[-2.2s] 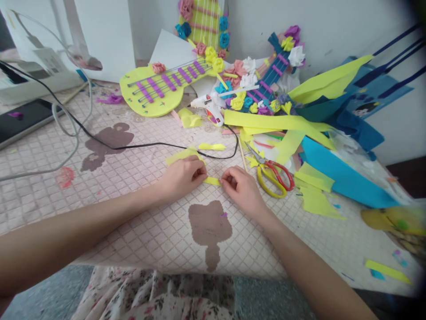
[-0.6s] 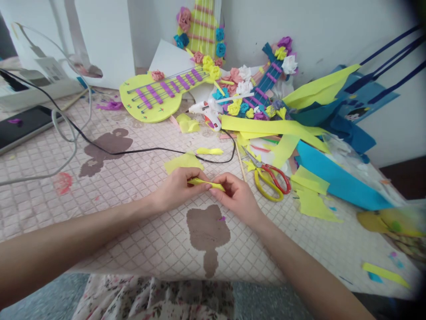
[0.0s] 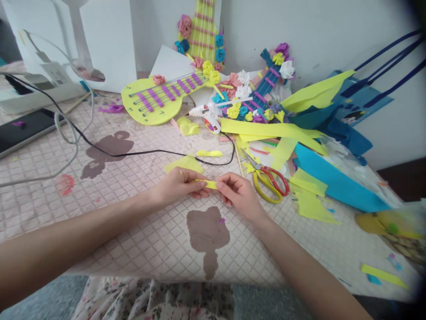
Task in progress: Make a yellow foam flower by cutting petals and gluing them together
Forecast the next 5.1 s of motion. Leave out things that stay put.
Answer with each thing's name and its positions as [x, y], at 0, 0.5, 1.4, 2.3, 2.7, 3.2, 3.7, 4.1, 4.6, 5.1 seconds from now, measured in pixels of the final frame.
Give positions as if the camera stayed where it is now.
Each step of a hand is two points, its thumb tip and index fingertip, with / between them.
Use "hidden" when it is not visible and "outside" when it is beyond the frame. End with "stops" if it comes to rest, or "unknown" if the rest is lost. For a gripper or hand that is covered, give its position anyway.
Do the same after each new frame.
folded yellow paper strip: [210, 184] [211, 182] [239, 162] [252, 165] [250, 167] stops
yellow paper square: [184, 165] [184, 165] [184, 165] [184, 165] [184, 165] [184, 165] [184, 172] [191, 176] [199, 176] [201, 173]
left hand: [208, 183]/[212, 185] [207, 179]/[205, 185] [227, 160]/[225, 165] [246, 163]/[245, 167] [238, 157]/[237, 159] [177, 157]/[173, 158] [177, 164]/[177, 160] [189, 166]/[189, 165] [194, 180]/[196, 181] [184, 180]/[189, 176]
right hand: [219, 182]/[218, 186] [222, 181]/[222, 187] [262, 181]/[273, 176] [266, 177]/[278, 172] [258, 180]/[268, 179] [223, 177]/[222, 179] [203, 191]/[201, 182] [205, 189]/[200, 183] [216, 184]/[209, 185] [220, 180]/[214, 180]

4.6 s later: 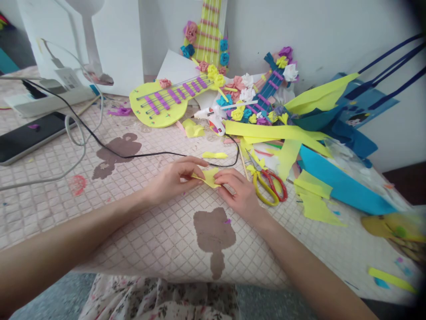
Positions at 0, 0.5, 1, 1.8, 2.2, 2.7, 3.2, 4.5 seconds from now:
yellow paper square: [208, 177] [210, 175] [215, 173] [222, 172] [221, 171] [217, 171] [209, 188] [209, 187]
left hand: [201, 181]/[203, 182] [191, 181]/[196, 178] [187, 188]/[187, 192] [227, 222]/[227, 226] [187, 157]/[183, 164] [142, 120]/[137, 120] [198, 204]/[208, 192] [201, 194]/[203, 194]
right hand: [222, 186]/[216, 186] [226, 182]/[221, 182] [230, 177]/[227, 176] [231, 174]/[232, 173] [231, 175]/[230, 174] [228, 178]/[227, 177] [222, 196]/[215, 195] [222, 198]/[218, 197]

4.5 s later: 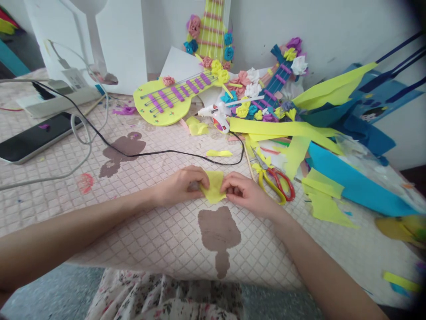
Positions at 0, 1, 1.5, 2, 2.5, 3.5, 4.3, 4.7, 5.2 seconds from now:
left hand: [206, 193]/[208, 193] [202, 196]/[206, 197] [209, 190]/[207, 193] [206, 190]/[204, 191] [206, 190]/[203, 192] [207, 190]/[208, 190] [214, 208]/[209, 192] [210, 196]/[208, 191] [208, 192]/[206, 192]
right hand: [227, 197]/[223, 196] [222, 194]/[224, 196] [221, 194]/[224, 195] [220, 192]/[222, 194] [220, 193]/[222, 194] [220, 193]/[220, 192] [216, 204]/[217, 195] [219, 196]/[217, 194] [218, 195]/[220, 194]

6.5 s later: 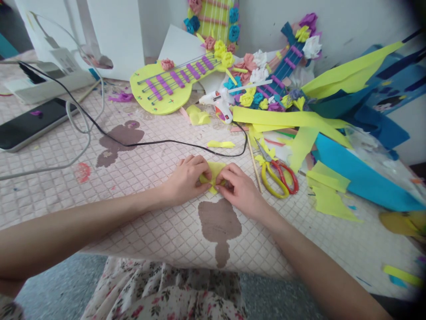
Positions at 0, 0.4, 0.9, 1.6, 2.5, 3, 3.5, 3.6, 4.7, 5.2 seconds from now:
left hand: [207, 183]/[208, 181] [209, 183]/[207, 181] [206, 181]/[208, 177] [215, 188]/[214, 188] [212, 185]/[212, 189] [205, 166]/[206, 164] [210, 170]/[209, 157] [212, 172]/[210, 156] [204, 170]/[203, 162] [203, 167]/[203, 154]
right hand: [219, 186]/[218, 187] [218, 193]/[218, 187] [213, 194]/[217, 186] [227, 181]/[226, 181] [218, 197]/[220, 189] [226, 172]/[227, 161] [223, 173]/[223, 170] [225, 170]/[227, 169] [226, 174]/[224, 168] [226, 179]/[221, 177]

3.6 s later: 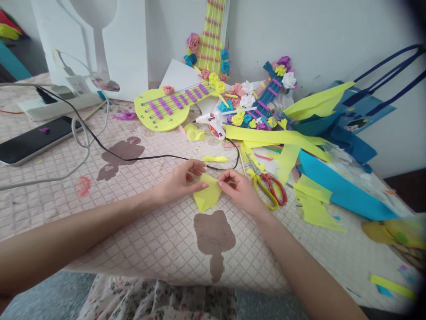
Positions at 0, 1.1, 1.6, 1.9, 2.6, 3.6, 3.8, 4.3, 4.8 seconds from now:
left hand: [207, 185]/[206, 170] [200, 183]/[199, 176] [199, 180]/[199, 168] [203, 195]/[203, 197] [195, 199]/[195, 203] [196, 196]/[195, 200] [195, 195]/[194, 198] [196, 195]/[194, 197] [196, 195]/[198, 195]
right hand: [219, 183]/[221, 182] [220, 187]/[218, 181] [220, 192]/[215, 189] [218, 198]/[213, 197] [212, 203]/[210, 205] [210, 199]/[211, 201] [210, 198]/[211, 200] stops

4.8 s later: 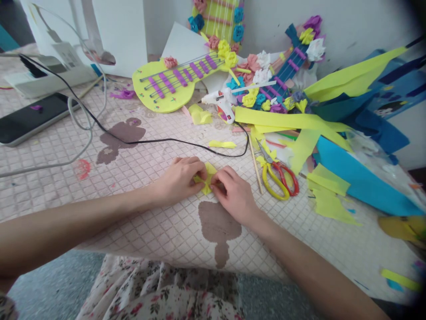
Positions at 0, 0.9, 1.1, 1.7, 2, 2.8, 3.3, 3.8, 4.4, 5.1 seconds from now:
yellow paper square: [207, 178] [207, 180] [207, 178] [210, 176] [211, 177] [211, 180] [208, 176] [218, 172] [211, 172] [208, 175]
left hand: [201, 182]/[202, 182] [202, 196]/[203, 185] [201, 185]/[202, 185] [207, 189]/[205, 192] [208, 189]/[205, 192] [207, 183]/[204, 184] [211, 168]/[210, 169] unknown
right hand: [215, 185]/[214, 187] [210, 193]/[211, 188] [209, 192]/[211, 188] [208, 190]/[213, 185] [222, 183]/[228, 178] [218, 170]/[219, 161] [225, 170]/[224, 161] [227, 163]/[229, 166] [228, 174]/[230, 165] [218, 184]/[215, 186]

